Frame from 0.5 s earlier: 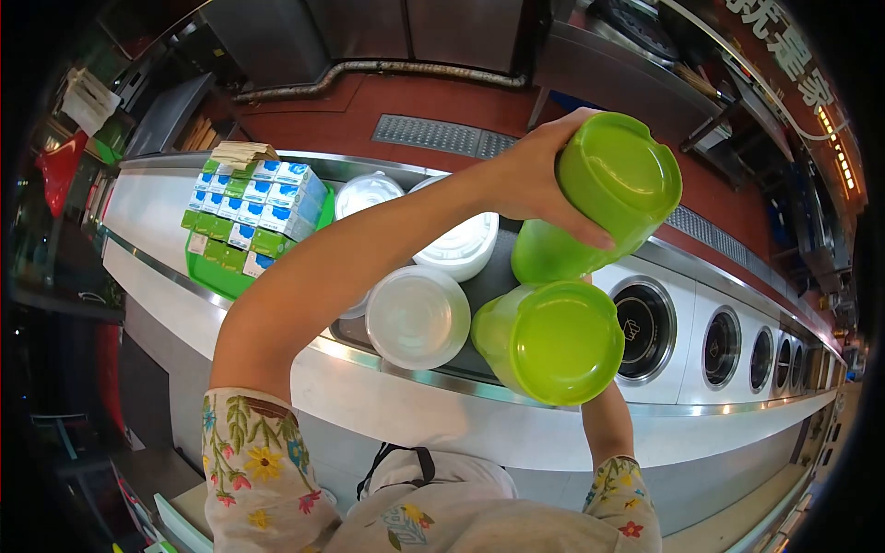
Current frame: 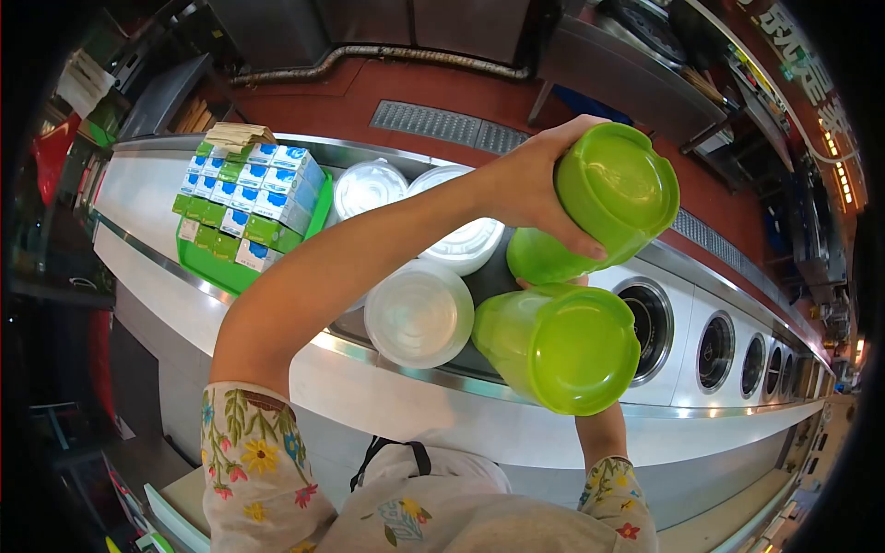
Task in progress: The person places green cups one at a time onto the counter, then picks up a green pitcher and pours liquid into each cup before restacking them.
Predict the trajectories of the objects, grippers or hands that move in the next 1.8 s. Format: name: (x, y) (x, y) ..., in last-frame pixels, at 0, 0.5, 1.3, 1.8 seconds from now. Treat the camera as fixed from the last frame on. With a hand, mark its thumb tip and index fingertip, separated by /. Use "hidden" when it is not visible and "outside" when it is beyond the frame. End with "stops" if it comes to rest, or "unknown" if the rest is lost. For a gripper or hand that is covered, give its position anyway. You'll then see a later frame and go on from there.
left hand: (592, 258)/(629, 145) (573, 260)/(600, 145) (596, 267)/(616, 153) (600, 268)/(616, 157)

